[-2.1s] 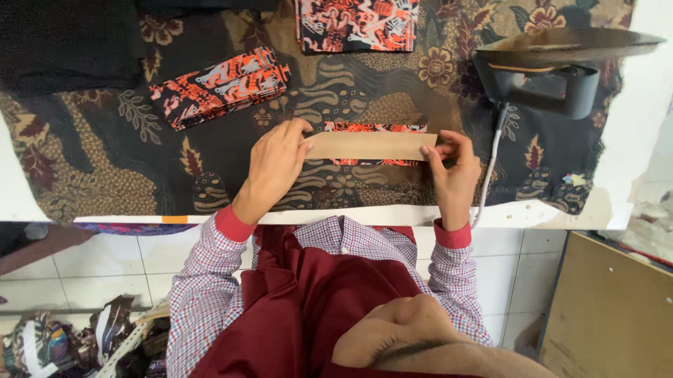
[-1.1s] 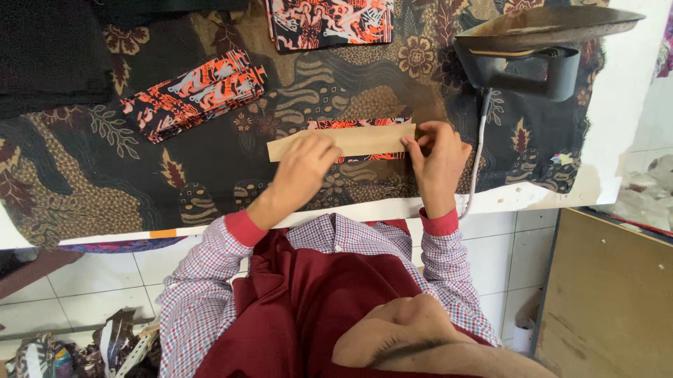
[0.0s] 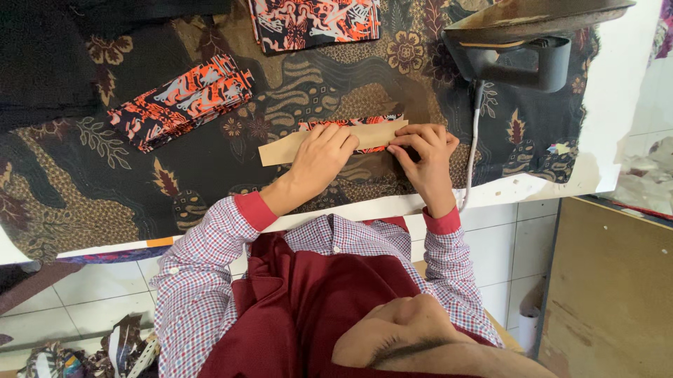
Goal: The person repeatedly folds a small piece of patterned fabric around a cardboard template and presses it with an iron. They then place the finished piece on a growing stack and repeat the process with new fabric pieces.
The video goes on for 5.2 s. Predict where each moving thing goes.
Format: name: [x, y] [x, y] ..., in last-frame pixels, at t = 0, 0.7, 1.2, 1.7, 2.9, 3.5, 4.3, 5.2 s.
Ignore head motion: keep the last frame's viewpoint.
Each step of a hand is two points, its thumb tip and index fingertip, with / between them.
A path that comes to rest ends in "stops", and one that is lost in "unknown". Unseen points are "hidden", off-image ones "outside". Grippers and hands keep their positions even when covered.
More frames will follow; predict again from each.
tan cardboard template strip: [352, 139] [311, 146] [307, 148] [308, 147] [321, 151] [321, 148] [322, 143] [329, 144]
steel iron with dark grey handle: [520, 44] [520, 44] [520, 44] [517, 43] [364, 125] [342, 112] [362, 166] [505, 68]
small orange-black patterned fabric piece: [355, 123] [375, 135] [374, 138] [377, 135] [312, 135] [312, 135] [339, 132] [355, 152]
left hand: [345, 153]/[351, 144] [363, 132]/[366, 122] [369, 150]/[375, 121] [359, 145]/[371, 120] [297, 150]/[301, 142] [305, 164]/[300, 161] [295, 157]/[295, 153] [286, 159]/[282, 140]
right hand: [390, 148]/[395, 143] [389, 147]/[401, 109] [388, 150]/[393, 125] [492, 83]/[531, 67] [360, 135]/[386, 120] [347, 124]/[366, 108] [362, 180]/[379, 167] [518, 83]/[512, 76]

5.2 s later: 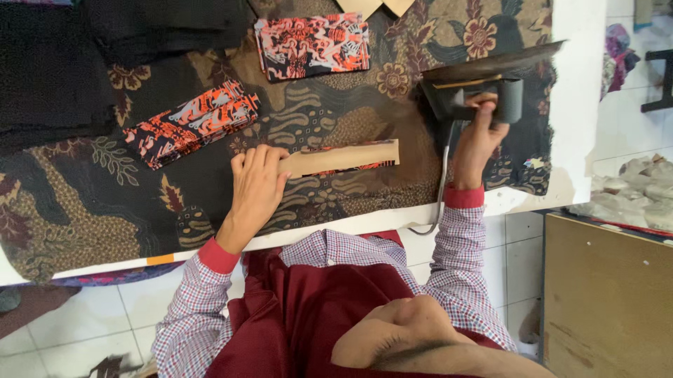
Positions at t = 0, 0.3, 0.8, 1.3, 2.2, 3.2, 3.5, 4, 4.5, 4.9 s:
tan cardboard template strip: [328, 161] [330, 158] [280, 167] [206, 186] stops
steel iron with dark grey handle: [482, 88] [493, 88] [493, 88] [493, 88] [493, 88] [493, 88] [493, 88] [493, 88] [467, 109] [420, 153]
small orange-black patterned fabric piece: [352, 168] [352, 168] [370, 160] [347, 160] [358, 158] [356, 155] [357, 156] [372, 153] [369, 155] [351, 158]
left hand: [288, 173]/[286, 155] [283, 164]/[285, 153] [229, 172]/[233, 165] [287, 181]/[288, 174] [339, 177]/[343, 165] [336, 157]/[335, 152] [337, 157]/[334, 149] [350, 164]/[365, 153] [346, 167]/[361, 154] [338, 162]/[341, 151]
right hand: [493, 103]/[488, 99] [438, 145]/[457, 138] [389, 168]/[394, 162] [395, 168]/[393, 162] [372, 176]/[380, 145] [387, 149]/[398, 154] [386, 150]/[399, 153] [413, 142]/[437, 141] [465, 135]/[490, 136] [406, 175]/[431, 162]

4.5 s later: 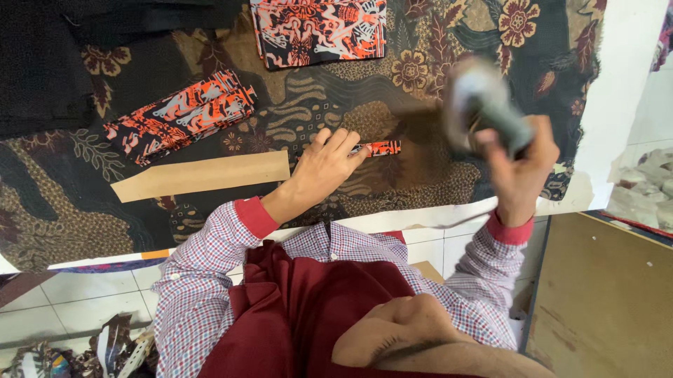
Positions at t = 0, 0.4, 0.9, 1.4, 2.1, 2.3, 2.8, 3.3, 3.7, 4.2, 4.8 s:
steel iron with dark grey handle: [484, 110] [428, 155] [418, 157] [416, 156] [376, 159] [353, 159] [343, 155] [402, 152] [440, 144] [535, 58] [527, 59]
small orange-black patterned fabric piece: [372, 149] [352, 153] [339, 156] [336, 157] [312, 160] [288, 160] [306, 157] [325, 155] [344, 155] [345, 154] [225, 158]
left hand: [347, 160]/[364, 147] [338, 156]/[341, 144] [315, 163]/[304, 160] [299, 161]/[287, 161] [297, 161]/[285, 159] [286, 163]/[279, 153] [267, 183]/[252, 154] [306, 161]/[303, 154] [310, 157]/[306, 148] [310, 152]/[308, 145] [201, 184]/[199, 179]
right hand: [479, 134]/[508, 135] [411, 172]/[439, 160] [403, 171]/[434, 162] [404, 171]/[433, 163] [361, 177]/[386, 164] [337, 178]/[364, 167] [323, 176]/[351, 163] [377, 166]/[409, 159] [420, 145]/[448, 133] [496, 104]/[510, 90] [264, 163]/[248, 133]

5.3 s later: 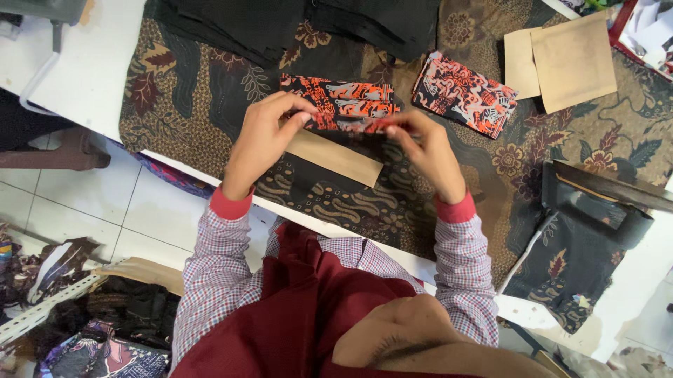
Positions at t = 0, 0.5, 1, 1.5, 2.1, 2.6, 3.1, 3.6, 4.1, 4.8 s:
tan cardboard template strip: [313, 149] [313, 149] [313, 149] [313, 149] [313, 149] [313, 149] [316, 148] [302, 149] [396, 213] [439, 204]
small orange-black patterned fabric piece: [349, 124] [345, 108] hidden hidden hidden hidden hidden hidden hidden hidden
small orange-black patterned fabric piece: hidden hidden hidden hidden [482, 105] [499, 117] [460, 191] [446, 205] [474, 208] [474, 208]
left hand: [304, 115]/[309, 108] [303, 101]/[300, 96] [364, 127]/[376, 85] [367, 142]/[379, 94] [429, 141]/[445, 118] [460, 116]/[456, 118] [389, 195]/[400, 180] [347, 184]/[356, 157] [403, 209]/[407, 206] [411, 181]/[416, 171]
right hand: [389, 129]/[387, 121] [400, 116]/[418, 85] [379, 140]/[411, 98] [410, 135]/[439, 98] [481, 135]/[483, 128] [506, 149]/[515, 138] [460, 221]/[466, 208] [450, 234]/[455, 220] [437, 243]/[453, 231] [484, 235]/[508, 231]

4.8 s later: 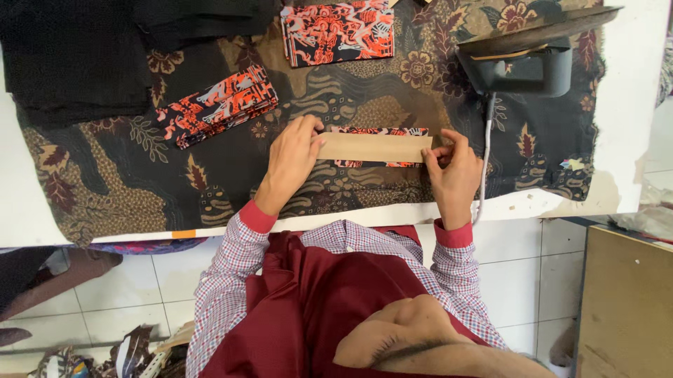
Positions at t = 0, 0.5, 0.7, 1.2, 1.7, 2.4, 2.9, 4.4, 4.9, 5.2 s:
tan cardboard template strip: [357, 147] [358, 151] [357, 151] [358, 150] [365, 149] [376, 151] [380, 150] [338, 155] [334, 155] [363, 156]
steel iron with dark grey handle: [526, 58] [526, 58] [526, 58] [526, 58] [526, 58] [526, 58] [526, 58] [511, 65] [433, 162] [423, 155]
small orange-black patterned fabric piece: [379, 131] [379, 131] [379, 131] [379, 131] [382, 127] [387, 130] [394, 130] [402, 147] [396, 148] [368, 139]
left hand: [322, 140]/[318, 128] [325, 146]/[325, 134] [325, 145]/[325, 134] [323, 146]/[322, 136] [358, 173]/[365, 158] [376, 165]/[373, 154] [373, 159]/[378, 149] [391, 159]/[397, 135] [387, 158]/[395, 138] [342, 147]/[348, 136]
right hand: [425, 150]/[443, 133] [424, 152]/[449, 133] [424, 150]/[450, 131] [421, 149]/[441, 136] [420, 163]/[411, 148] [410, 162]/[413, 155] [410, 159]/[413, 155] [509, 87]/[520, 77] [437, 168]/[455, 171] [425, 161]/[447, 150]

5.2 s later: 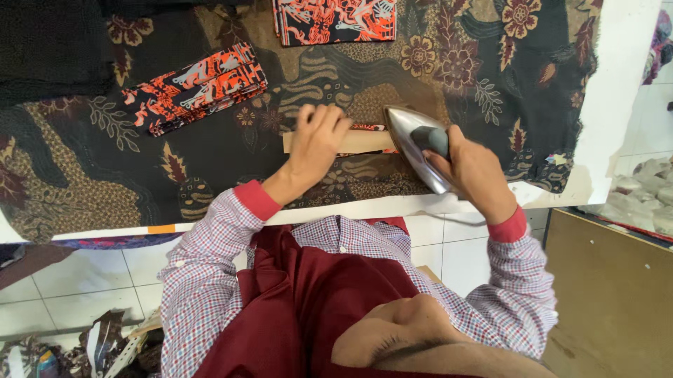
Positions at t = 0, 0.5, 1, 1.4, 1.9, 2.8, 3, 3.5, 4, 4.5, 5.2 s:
tan cardboard template strip: [357, 142] [347, 145] [348, 142] [350, 140] [322, 136] [352, 139] [352, 141] [344, 136] stops
steel iron with dark grey handle: [426, 147] [385, 120] [435, 139] [409, 163] [373, 155] [402, 164] [396, 169] [375, 161] [424, 158] [395, 165] [378, 161]
small orange-black patterned fabric piece: [370, 127] [372, 155] [360, 126] [374, 130] stops
left hand: [339, 134]/[346, 122] [342, 171]/[336, 153] [335, 153]/[330, 149] [334, 153]/[327, 145] [304, 140]/[306, 121] [322, 147]/[326, 140] [309, 143]/[316, 131] [306, 140]/[315, 125] stops
right hand: [427, 153]/[450, 143] [379, 133]/[400, 118] [430, 158]/[450, 142] [399, 178]/[423, 169] [358, 170]/[384, 157] [397, 182]/[417, 171] [391, 184]/[414, 176] [371, 170]/[396, 159] [429, 173]/[449, 156] [393, 182]/[412, 173] [379, 180]/[397, 169]

